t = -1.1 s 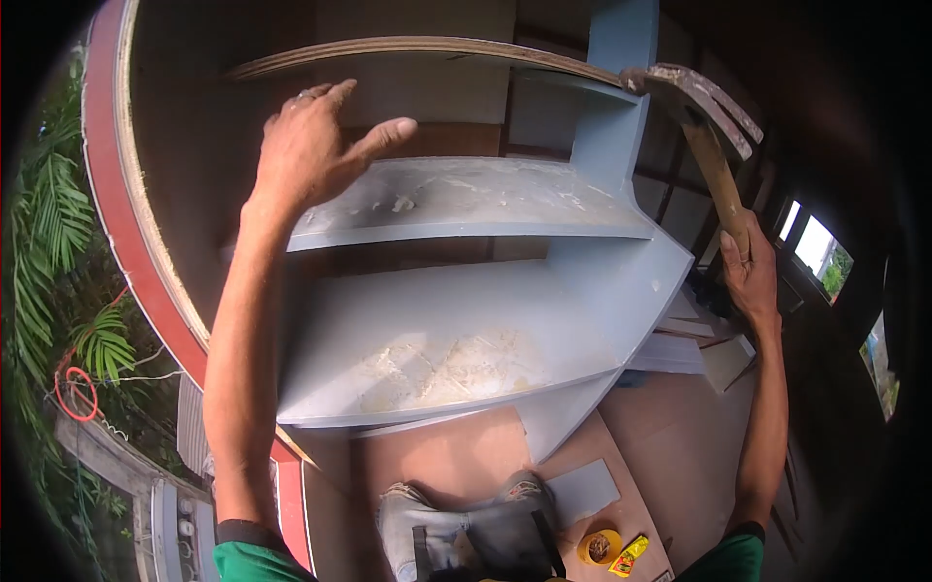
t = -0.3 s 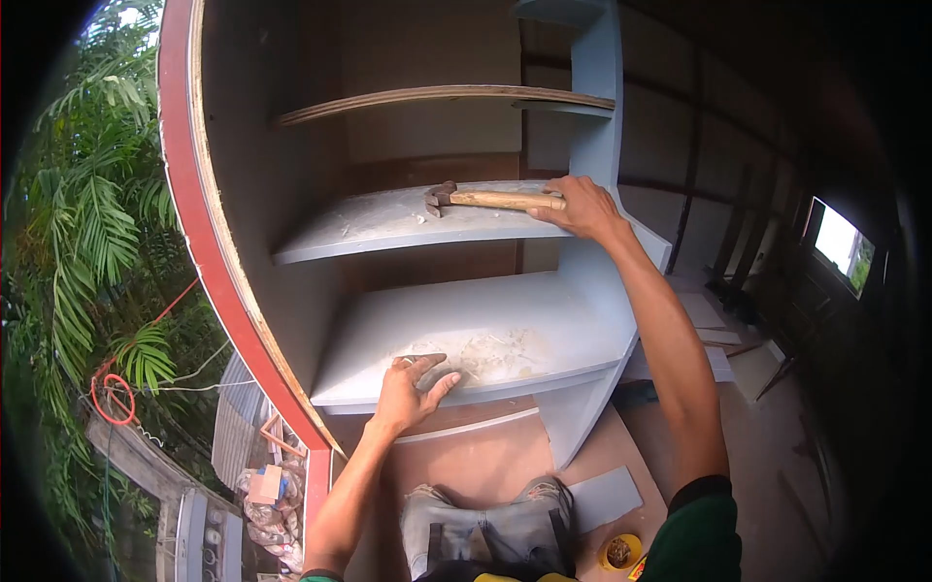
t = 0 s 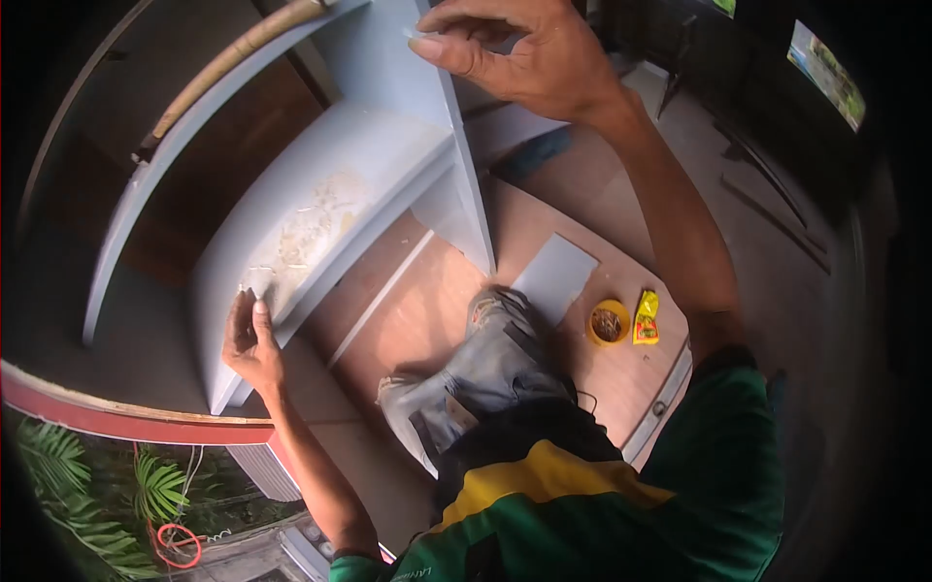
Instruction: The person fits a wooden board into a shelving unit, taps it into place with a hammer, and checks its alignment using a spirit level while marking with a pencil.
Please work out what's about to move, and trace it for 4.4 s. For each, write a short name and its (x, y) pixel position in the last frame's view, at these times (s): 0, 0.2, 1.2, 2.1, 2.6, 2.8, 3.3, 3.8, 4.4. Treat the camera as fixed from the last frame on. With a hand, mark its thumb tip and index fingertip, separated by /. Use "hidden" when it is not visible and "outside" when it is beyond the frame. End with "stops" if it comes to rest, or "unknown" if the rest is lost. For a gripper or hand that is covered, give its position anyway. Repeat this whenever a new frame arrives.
silver spirit level: (658, 407) (658, 407) (763, 206) hidden hidden hidden hidden hidden hidden
left hand: (259, 299)/(244, 288) (269, 296)/(254, 285) (281, 295)/(258, 284) (270, 296)/(250, 297) stops
right hand: (432, 55)/(432, 28) (655, 222)/(658, 221) (743, 279)/(761, 264) unknown

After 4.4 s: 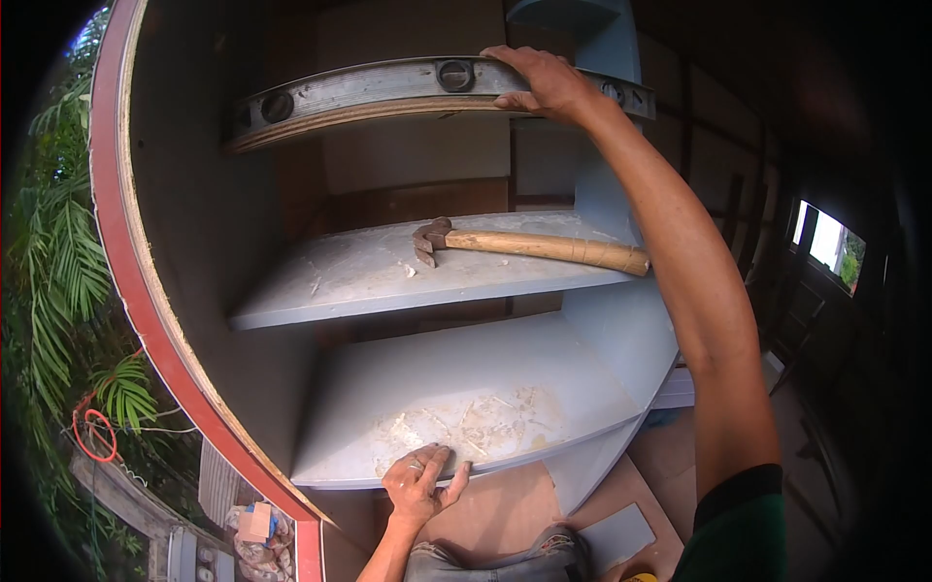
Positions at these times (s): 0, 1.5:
silver spirit level: (454, 77) outside
left hand: (461, 457)/(447, 448) outside
right hand: (504, 94)/(488, 47) outside

